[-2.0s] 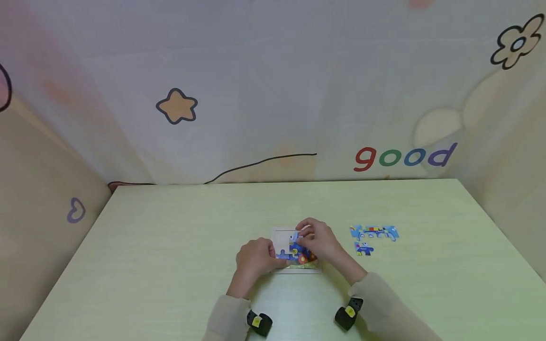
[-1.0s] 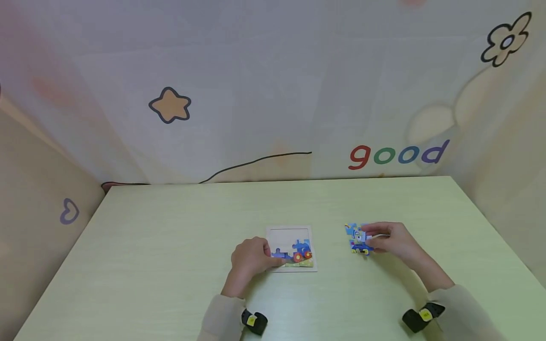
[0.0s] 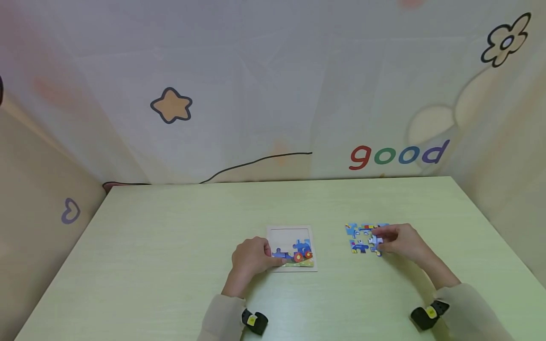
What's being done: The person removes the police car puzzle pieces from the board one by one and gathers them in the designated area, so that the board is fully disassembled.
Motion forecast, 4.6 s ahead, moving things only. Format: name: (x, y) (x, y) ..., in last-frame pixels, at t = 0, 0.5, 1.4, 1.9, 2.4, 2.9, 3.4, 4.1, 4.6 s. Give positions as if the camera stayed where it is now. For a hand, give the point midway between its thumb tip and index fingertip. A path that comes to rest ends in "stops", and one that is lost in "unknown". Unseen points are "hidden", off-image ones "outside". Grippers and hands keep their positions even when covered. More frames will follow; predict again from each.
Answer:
blue side-edge puzzle piece: (303, 246) (303, 246) (303, 246) (303, 246) (303, 247) (302, 249) (300, 243) (298, 241) (318, 230)
right hand: (370, 237) (357, 234) (306, 241) (307, 242) (307, 245) (309, 235) (305, 230) (305, 235) (323, 223)

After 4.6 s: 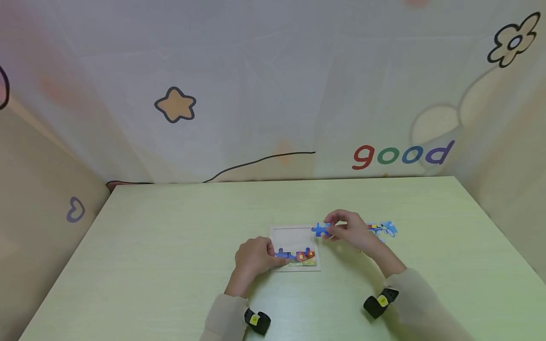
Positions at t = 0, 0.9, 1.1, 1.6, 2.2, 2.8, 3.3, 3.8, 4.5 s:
blue side-edge puzzle piece: (322, 230) (400, 244) stops
right hand: (326, 223) (396, 236) (397, 237) (395, 239) (380, 235) (303, 242) (291, 247) (286, 250) (284, 253)

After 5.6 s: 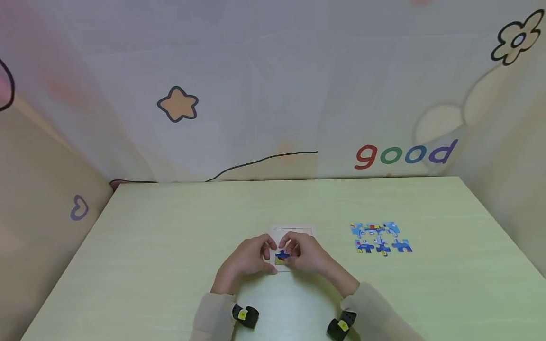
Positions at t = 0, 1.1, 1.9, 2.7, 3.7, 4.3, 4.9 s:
dark blue and yellow corner puzzle piece: (282, 258) (366, 266) stops
right hand: (287, 249) (363, 253) (365, 254) (356, 248) (300, 251) stops

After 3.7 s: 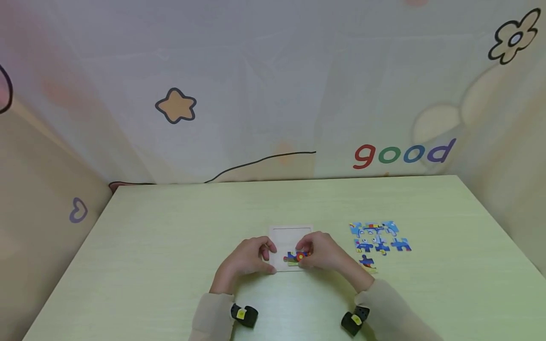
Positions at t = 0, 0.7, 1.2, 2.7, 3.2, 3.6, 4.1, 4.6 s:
blue and red bottom-edge puzzle piece: (293, 259) (293, 259) (293, 259) (378, 253) (389, 261) stops
right hand: (299, 252) (299, 253) (298, 254) (376, 244) (386, 253) (384, 256) (384, 257) (347, 246)

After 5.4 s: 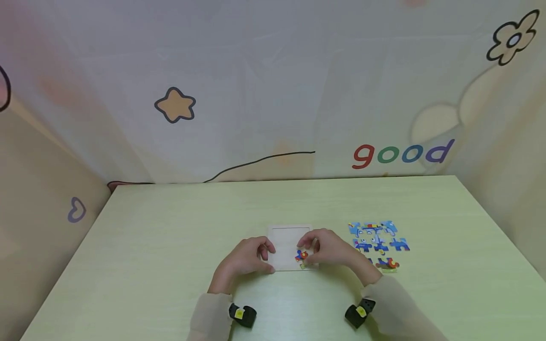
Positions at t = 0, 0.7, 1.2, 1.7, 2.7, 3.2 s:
red and yellow-green corner puzzle piece: (303, 258) (304, 257) (305, 258) (338, 250) (410, 258) (407, 262)
right hand: (302, 249) (304, 253) (306, 250) (334, 243) (399, 249) (398, 254)

